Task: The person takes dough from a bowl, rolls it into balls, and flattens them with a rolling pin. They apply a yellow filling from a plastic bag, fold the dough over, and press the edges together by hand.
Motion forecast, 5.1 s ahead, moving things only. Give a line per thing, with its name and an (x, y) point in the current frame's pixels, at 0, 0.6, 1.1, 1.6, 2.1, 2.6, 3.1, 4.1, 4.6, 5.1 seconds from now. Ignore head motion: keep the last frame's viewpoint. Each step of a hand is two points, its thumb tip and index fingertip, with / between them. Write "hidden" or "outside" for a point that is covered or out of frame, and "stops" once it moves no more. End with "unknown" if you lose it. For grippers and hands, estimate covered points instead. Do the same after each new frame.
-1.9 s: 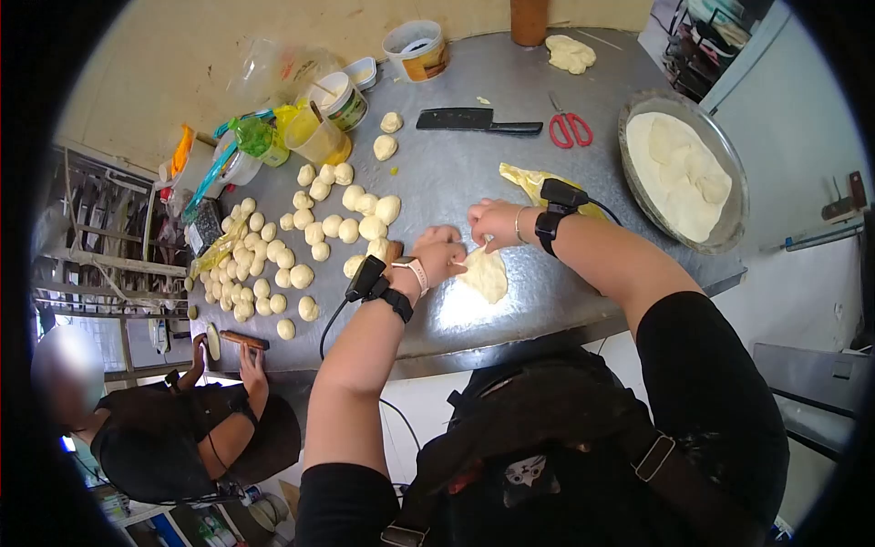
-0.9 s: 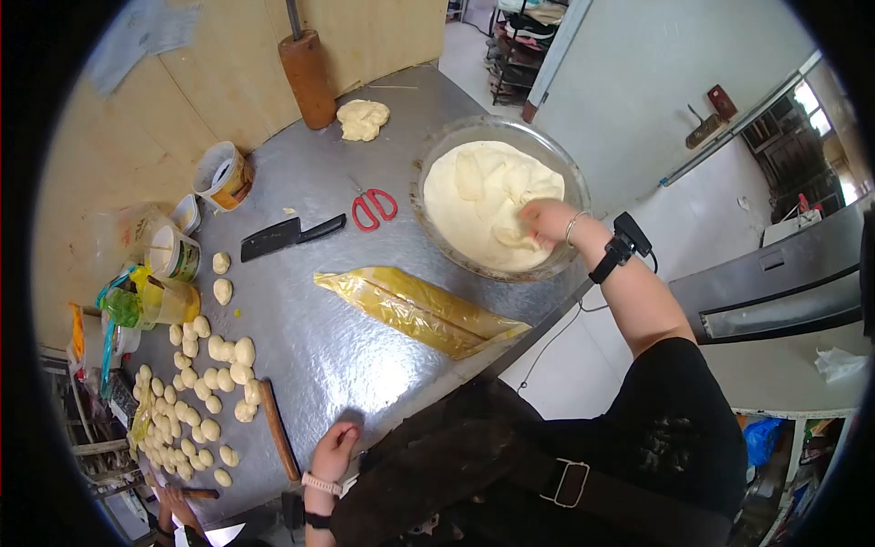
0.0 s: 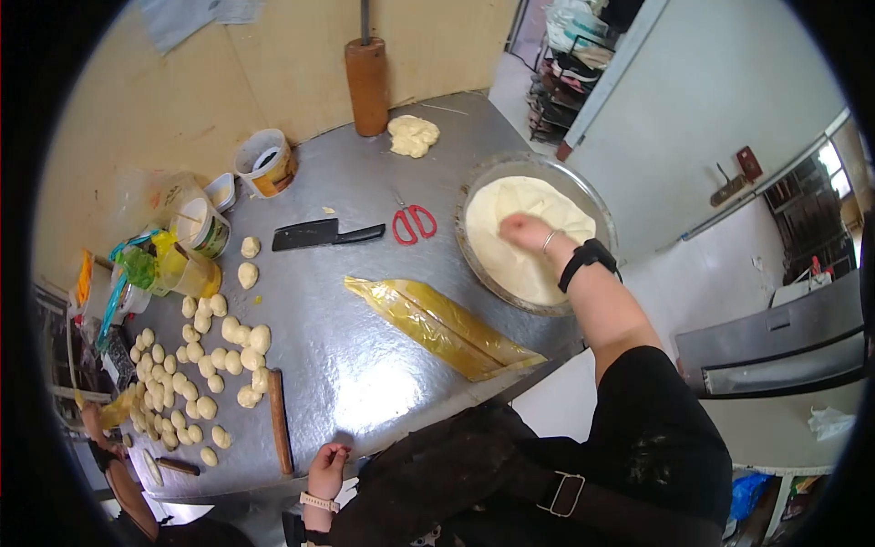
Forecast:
thin wooden rolling pin: (280, 421) (280, 421) (280, 421) (280, 421) (280, 421) (300, 395) (334, 322) (357, 316) stops
small dough piece: (260, 338) (260, 338) (260, 338) (260, 338) (260, 338) (260, 338) (260, 338) (260, 338) (260, 338) (311, 403)
small dough piece: (260, 380) (260, 380) (260, 380) (260, 380) (260, 380) (260, 380) (272, 377) (355, 351) (380, 315) (340, 391)
round dough ball: (252, 358) (252, 358) (252, 358) (252, 358) (252, 358) (252, 358) (252, 358) (253, 394) (255, 414) (270, 444)
left hand: (342, 450)/(344, 450) (338, 442)/(339, 441) (336, 447)/(337, 446) (339, 440)/(339, 440) (346, 449)/(347, 446) (318, 415)/(307, 412) (282, 380)/(268, 378) (321, 399)/(297, 365) (258, 429)/(246, 407) (309, 420)/(301, 390)
right hand: (496, 237)/(498, 223) (487, 242)/(486, 226) (545, 266)/(560, 267) (517, 276)/(516, 258) (552, 252)/(577, 213) (412, 302)/(403, 267) (350, 345)/(342, 309) (362, 366)/(359, 346) (360, 334)/(349, 304) (334, 408)/(317, 391)

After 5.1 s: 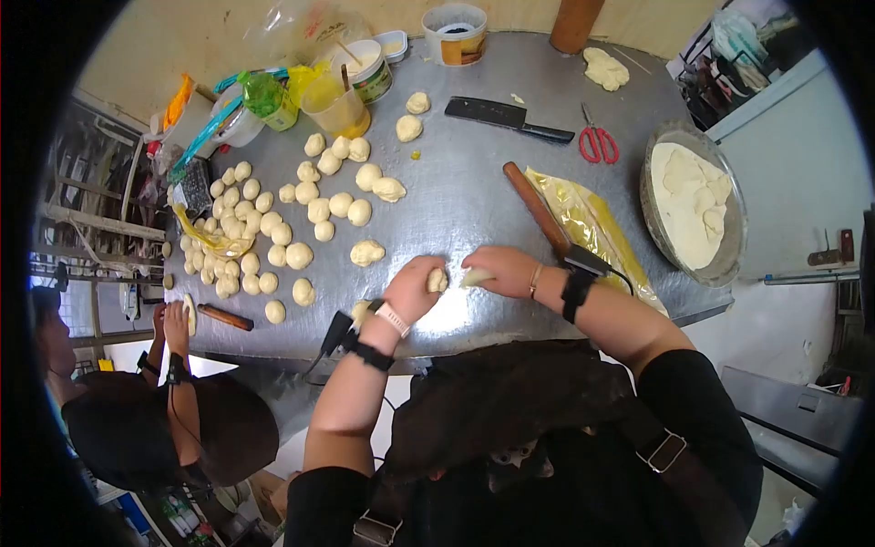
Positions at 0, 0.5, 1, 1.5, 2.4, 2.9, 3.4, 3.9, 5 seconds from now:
thin wooden rolling pin: (539, 212) (539, 212) (539, 212) (539, 212) (450, 189) (474, 238) (487, 313) (391, 288) (392, 284)
plastic piping bag of yellow filling: (592, 235) (592, 235) (592, 235) (592, 235) (592, 235) (592, 235) (592, 235) (581, 240) (566, 260)
small dough piece: (476, 276) (480, 264) (484, 252) stops
left hand: (439, 296)/(445, 261) (458, 262)/(454, 236) (468, 274)/(464, 235) (462, 285)/(452, 247) (412, 160)/(392, 134) (447, 253)/(445, 223) (467, 338)/(460, 309) (404, 330)/(384, 317) (405, 319)/(386, 310)
right hand: (478, 291)/(465, 267) (473, 264)/(471, 245) (482, 272)/(477, 230) (485, 279)/(479, 234) (456, 150)/(463, 118) (499, 236)/(497, 206) (526, 317)/(515, 273) (564, 235)/(564, 206) (508, 255)/(521, 247)

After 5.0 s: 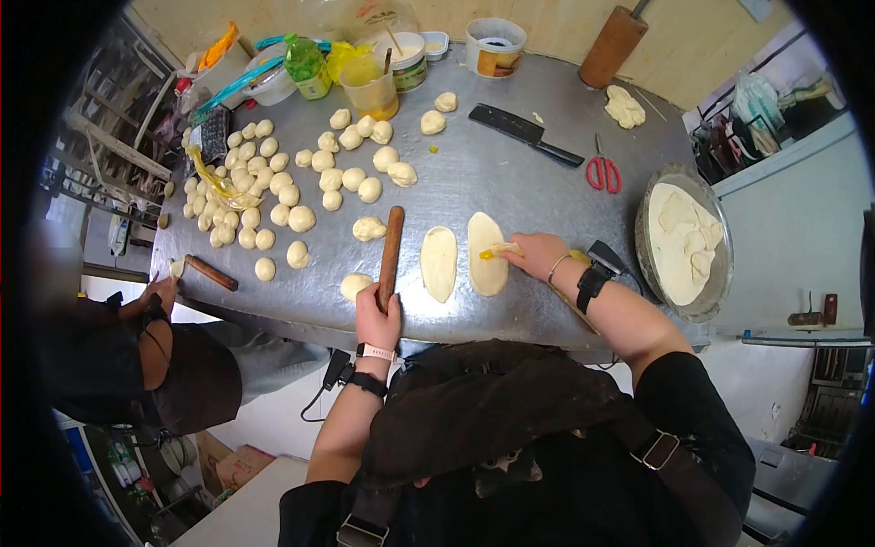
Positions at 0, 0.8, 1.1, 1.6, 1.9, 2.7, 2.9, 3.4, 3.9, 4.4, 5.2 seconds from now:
thin wooden rolling pin: (390, 260) (394, 260) (407, 240) (391, 250) stops
plastic piping bag of yellow filling: (558, 268) (522, 250) (539, 239) (561, 252) stops
small dough piece: (487, 253) (487, 253) (487, 253) (487, 253) (487, 253) (487, 253) (487, 253) (485, 256) (483, 277) (483, 277) (497, 279)
left hand: (394, 298)/(378, 285) (394, 299)/(378, 283) (426, 242)/(425, 233) (421, 306)/(433, 292) (426, 312)/(432, 283) (406, 299)/(415, 280) (410, 310)/(419, 289) (470, 218)/(464, 213) (480, 328)/(486, 307) (469, 289)/(470, 271) (507, 299)/(503, 290)
right hand: (504, 255)/(517, 252) (453, 253)/(466, 246) (486, 189)/(500, 178) (450, 301)/(448, 289) (451, 310)/(450, 284) (456, 302)/(457, 278) (456, 316)/(457, 293) (494, 220)/(497, 218) (507, 325)/(507, 308) (514, 284)/(512, 268) (529, 306)/(543, 279)

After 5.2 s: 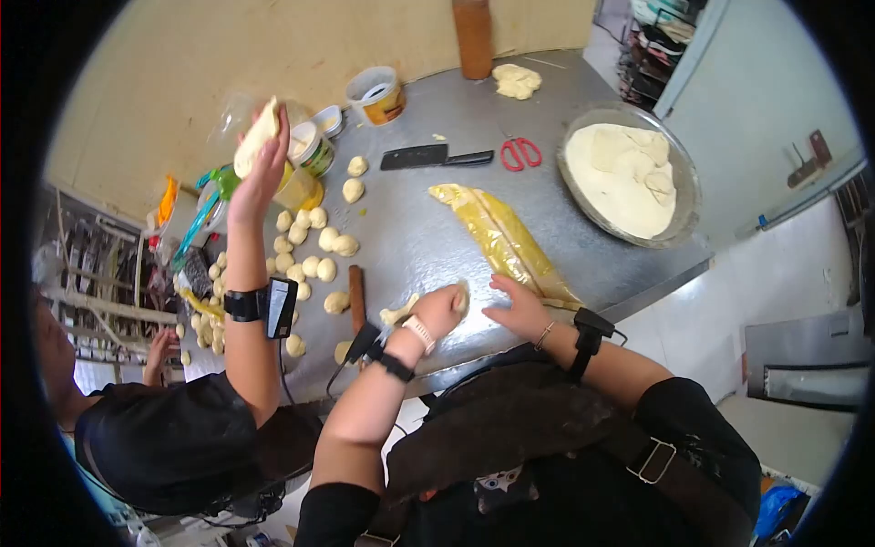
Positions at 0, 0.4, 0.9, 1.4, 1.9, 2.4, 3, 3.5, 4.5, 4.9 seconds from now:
large metal bowl of flour: (628, 175) (628, 175) (628, 175) (629, 175) (626, 168) (242, 278) (241, 318) (211, 275) (194, 213) (198, 206)
green plastic bottle: (226, 182) (226, 182) (226, 182) (226, 182) (226, 182) (226, 182) (226, 182) (211, 166) (413, 86) (413, 86)
small dough piece: (461, 297) (616, 186) (616, 186) hidden hidden hidden hidden hidden hidden hidden
folded dough piece: (256, 138) (616, 258) (641, 220) hidden hidden hidden hidden hidden hidden hidden
left hand: (463, 312)/(457, 306) (470, 345)/(467, 322) (450, 365)/(449, 358) (416, 372)/(415, 370) (322, 287)/(304, 278) (201, 352)/(218, 324) (234, 409)/(238, 397) (199, 363)/(204, 346) (176, 285)/(180, 269) (177, 286)/(182, 268)
right hand: (483, 310)/(491, 279) (617, 255)/(612, 247) (649, 207)/(652, 208) (681, 220)/(682, 221) (683, 277)/(678, 255) (293, 238)/(306, 234) (204, 203)/(220, 174) (203, 158)/(208, 150) (275, 263)/(261, 244) (271, 255)/(266, 254)

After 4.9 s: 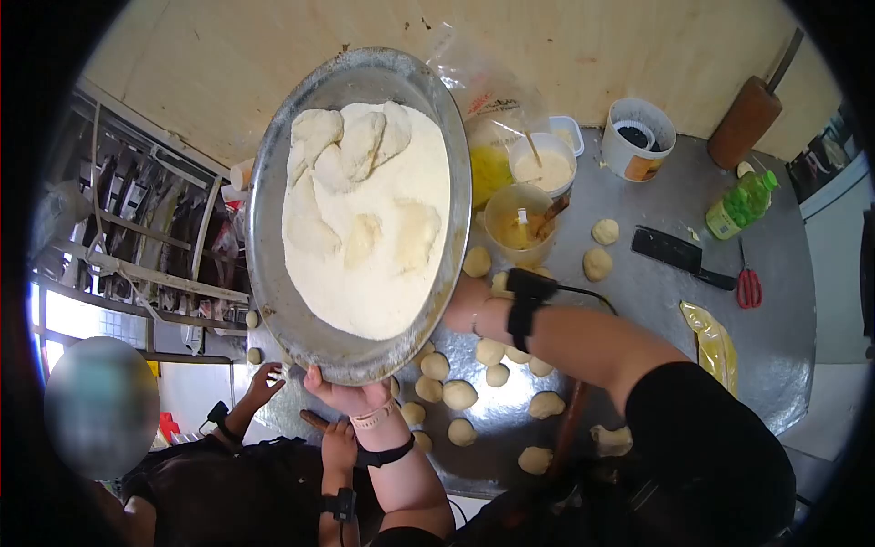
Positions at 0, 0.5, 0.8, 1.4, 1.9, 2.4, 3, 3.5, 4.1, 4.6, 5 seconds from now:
large metal bowl of flour: (360, 216) (376, 226) (407, 242) (377, 281) (412, 260) (454, 220) (451, 229) stops
clear measuring jug with yellow liquid: (520, 224) (520, 224) (520, 224) (520, 224) (583, 206) (687, 198) stops
clump of dough balls: hidden (591, 345) (676, 314) (677, 323) stops
left hand: (310, 369)/(311, 321) (323, 374)/(323, 325) (387, 348)/(391, 304) (354, 400)/(352, 360) (372, 376)/(374, 337) (411, 307)/(414, 281) (451, 243)/(444, 237) (470, 247)/(461, 238) (434, 245)/(410, 232) (511, 250)/(483, 237) (460, 173)/(450, 185)
right hand: (448, 304)/(438, 297) (598, 372)/(588, 341) (662, 354)/(667, 318) (637, 285)/(648, 253) (621, 206)/(616, 212) (709, 207)/(701, 213) (696, 329)/(684, 317) (706, 361)/(697, 354) (716, 367)/(707, 363) (718, 360)/(709, 355) (711, 368)/(701, 363)

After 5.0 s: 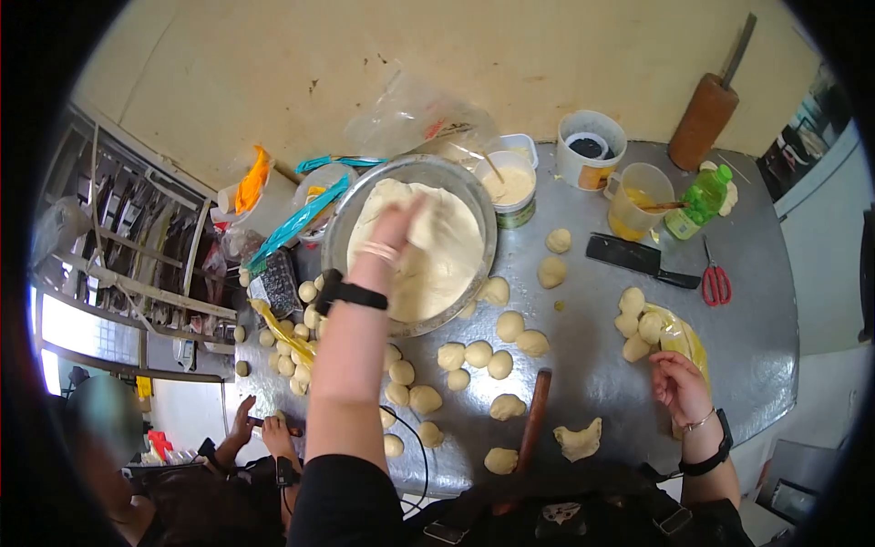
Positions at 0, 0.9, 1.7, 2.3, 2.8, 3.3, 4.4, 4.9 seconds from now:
plastic piping bag of yellow filling: (682, 356) (682, 356) (682, 356) (685, 367) (711, 368) (717, 378) (723, 373) (724, 369)
small dough piece: (578, 440) (578, 440) (578, 440) (590, 442) (589, 442) (378, 269) hidden hidden
left hand: (415, 193)/(410, 205) (414, 187)/(391, 174) (424, 227)/(407, 215) (586, 442)/(581, 424) (590, 457)/(585, 445) (403, 287)/(388, 281) (469, 202)/(450, 192) (589, 344)/(580, 312)
right hand: (664, 364)/(654, 360) (675, 397)/(667, 394) (665, 379)/(654, 381) (676, 400)/(713, 367) (711, 392)/(733, 357) (723, 406)/(739, 384) (713, 377)/(724, 359) (657, 325)/(658, 313)

